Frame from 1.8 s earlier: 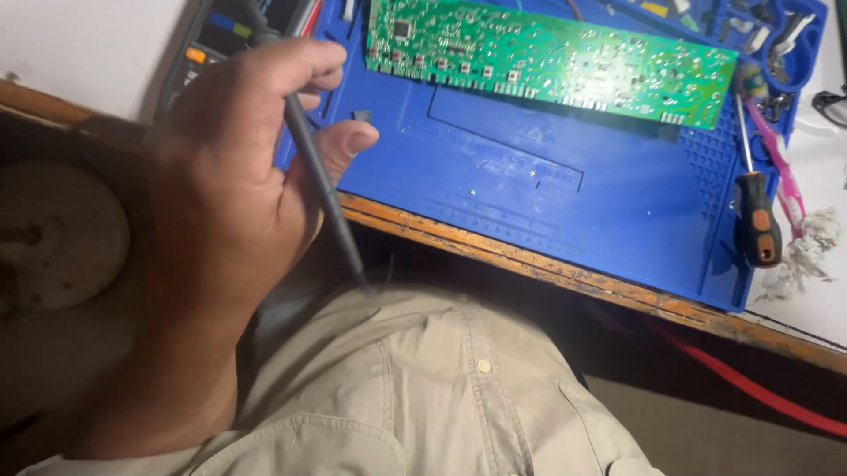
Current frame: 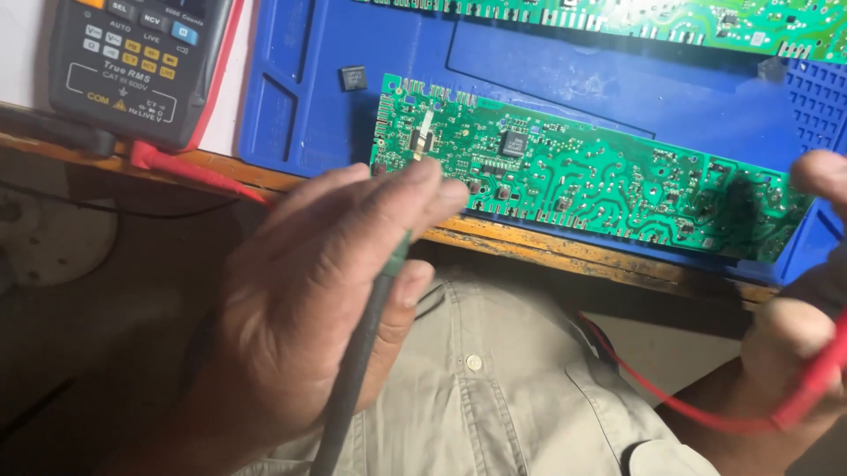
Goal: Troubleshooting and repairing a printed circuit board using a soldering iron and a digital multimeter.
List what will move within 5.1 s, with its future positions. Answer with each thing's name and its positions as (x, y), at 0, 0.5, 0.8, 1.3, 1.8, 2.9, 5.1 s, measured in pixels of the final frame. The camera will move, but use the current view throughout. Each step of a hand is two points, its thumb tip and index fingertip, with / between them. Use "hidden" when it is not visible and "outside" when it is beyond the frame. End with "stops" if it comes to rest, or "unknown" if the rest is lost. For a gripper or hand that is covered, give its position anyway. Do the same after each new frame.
black multimeter probe: (371, 317) (456, 334) (520, 361) (536, 363) (542, 357) hidden (275, 305)
red multimeter probe: (818, 373) (767, 315) (769, 292) (743, 285) (742, 283) (670, 235) hidden
left hand: (413, 260)/(415, 177) (536, 345)/(531, 246) (589, 329)/(576, 252) (596, 305)/(583, 250) (597, 303)/(581, 247) (559, 271)/(560, 273) (327, 245)/(312, 173)
right hand: outside (761, 323)/(708, 218) (701, 257)/(707, 228) (683, 250)/(684, 234) (671, 244)/(673, 232) (668, 232)/(655, 218) unknown

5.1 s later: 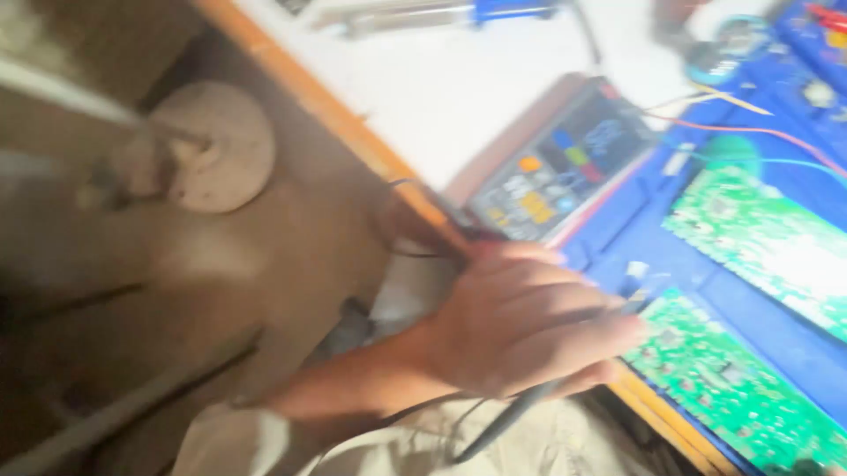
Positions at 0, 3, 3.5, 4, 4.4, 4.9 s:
black multimeter probe: (549, 383) (536, 252) (543, 255) (507, 259) outside (809, 381)
left hand: (617, 371)/(643, 326) (581, 264)/(574, 198) (586, 269)/(582, 201) (551, 247)/(557, 189) outside/(785, 458) outside/(814, 423)

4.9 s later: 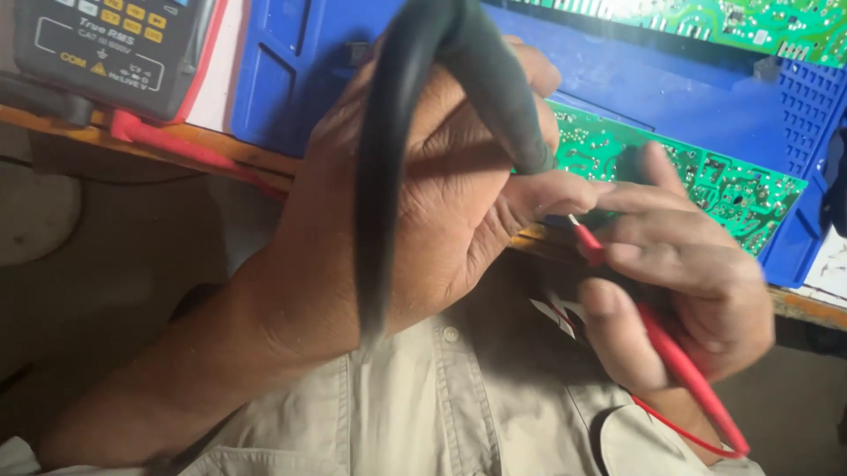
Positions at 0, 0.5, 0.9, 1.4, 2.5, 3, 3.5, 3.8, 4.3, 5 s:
black multimeter probe: (492, 93) (645, 94) (648, 96) (660, 86) (650, 157) (659, 169) (486, 273) (479, 343) (501, 345) (511, 347)
red multimeter probe: (651, 328) (671, 328) (668, 327) (660, 327) (624, 247) (618, 251) (712, 328) (738, 275) (716, 283) (714, 279)
left hand: (583, 195)/(532, 146) (658, 166)/(582, 166) (640, 140)/(576, 173) (645, 162)/(567, 168) (613, 188)/(587, 175) (616, 168)/(580, 183) (591, 247)/(558, 197) (538, 285)/(530, 250) (554, 255)/(547, 246) (557, 247)/(547, 245)
right hand: (604, 284)/(628, 257) (623, 277)/(641, 264) (621, 277)/(637, 268) (610, 281)/(631, 264) (615, 240)/(617, 258) (605, 247)/(605, 277) (635, 264)/(655, 249) (651, 222)/(674, 219) (636, 230)/(653, 234) (628, 228)/(649, 233)

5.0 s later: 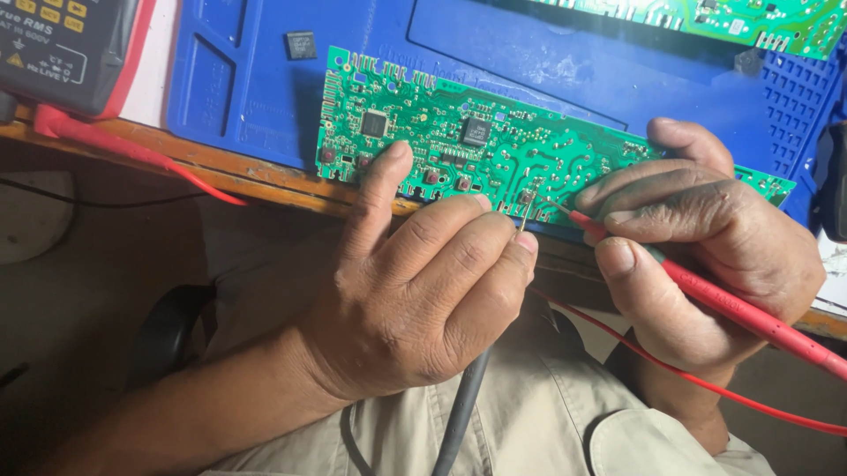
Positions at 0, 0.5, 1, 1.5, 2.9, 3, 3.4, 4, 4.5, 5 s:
black multimeter probe: (479, 357) hidden hidden hidden (442, 289) (477, 254) (510, 192) (540, 189) (594, 203) (614, 199)
red multimeter probe: (695, 287) (687, 256) (623, 225) (630, 234) (690, 309) (694, 312) (698, 319) (690, 325) (693, 330) (689, 333)
long green circuit board with two square chips: (543, 156) (543, 156) (543, 156) (543, 156) (543, 156) (543, 156) (569, 164) (579, 164) (591, 163) (594, 162)
left hand: (529, 252)/(519, 249) (518, 261)/(517, 247) (501, 242)/(502, 251) (507, 247)/(504, 255) (570, 244)/(511, 219) (589, 235)/(505, 228) (599, 223)/(521, 214) (590, 222)/(523, 204) (606, 216)/(525, 217) (606, 222)/(532, 217)
right hand: (608, 232)/(629, 238) (605, 226)/(607, 223) (619, 223)/(617, 215) (620, 230)/(618, 219) (601, 260)/(619, 255) (601, 255)/(617, 258) (598, 256)/(614, 257) (593, 256)/(613, 265) (599, 263)/(615, 269) (598, 250)/(609, 266)

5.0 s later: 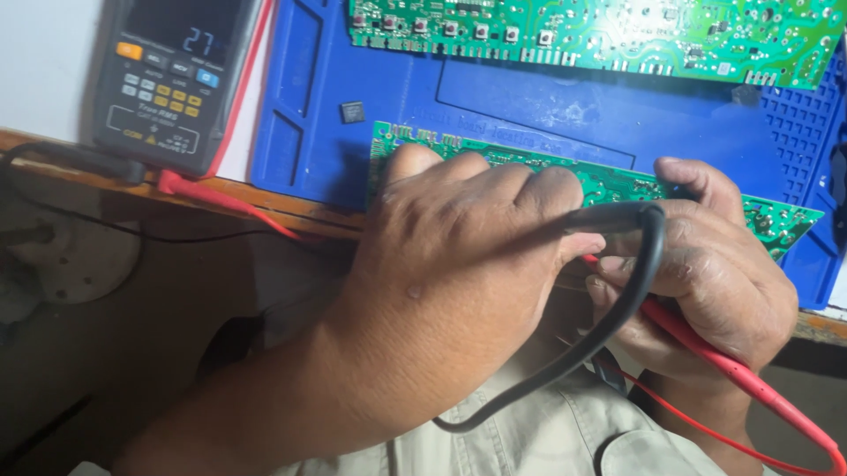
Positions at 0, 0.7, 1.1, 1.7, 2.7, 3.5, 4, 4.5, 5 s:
black multimeter probe: (606, 218) (615, 203) (625, 196) (557, 218) (424, 252) (491, 232) (495, 235) (506, 203) (449, 130)
red multimeter probe: (688, 337) (661, 295) (659, 284) (691, 319) (802, 281) (762, 87) (741, 97) (741, 100) (727, 136)
long green circuit board with two square chips: (589, 188) (542, 169) (552, 165) (592, 188) (562, 204) stops
left hand: (604, 239)/(534, 237) (583, 241)/(546, 215) (594, 237)/(550, 213) (571, 250)/(552, 250) (487, 175)/(510, 113) (537, 106)/(551, 89) (538, 108)/(553, 86) (546, 123)/(544, 73) (557, 78)/(517, 58)
right hand: (599, 264)/(612, 279) (598, 267)/(589, 277) (612, 263)/(610, 247) (602, 278)/(612, 266) (687, 235)/(733, 195) (671, 93)/(686, 57) (659, 114)/(683, 73) (654, 114)/(676, 72) (644, 144)/(661, 100)

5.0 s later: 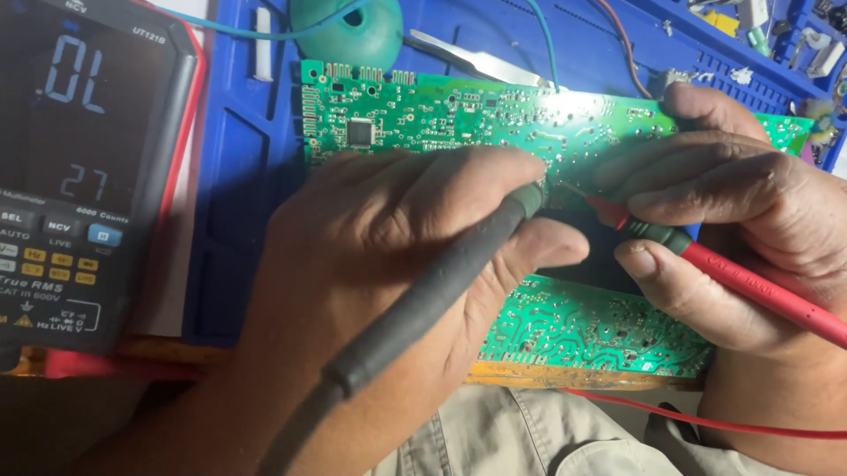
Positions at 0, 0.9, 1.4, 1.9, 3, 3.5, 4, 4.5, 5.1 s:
black multimeter probe: (443, 278) (468, 224) (516, 166) (523, 152) outside outside outside (467, 471) (511, 405)
red multimeter probe: (715, 264) (720, 293) (651, 181) (662, 204) (682, 416) (674, 414) (670, 410) (673, 410) (645, 364)
left hand: (576, 246)/(521, 190) (578, 198)/(502, 221) (564, 174)/(481, 185) (574, 195)/(518, 173) (573, 462)/(536, 385) (573, 442)/(539, 375) (576, 448)/(538, 370) (572, 439)/(541, 378) (565, 420)/(525, 384)
right hand: (629, 249)/(651, 212) (610, 246)/(639, 222) (638, 188)/(650, 166) (630, 208)/(623, 180) (600, 371)/(626, 355) (594, 366)/(616, 354) (592, 367)/(611, 352) (594, 368)/(614, 355) (599, 352)/(600, 329)

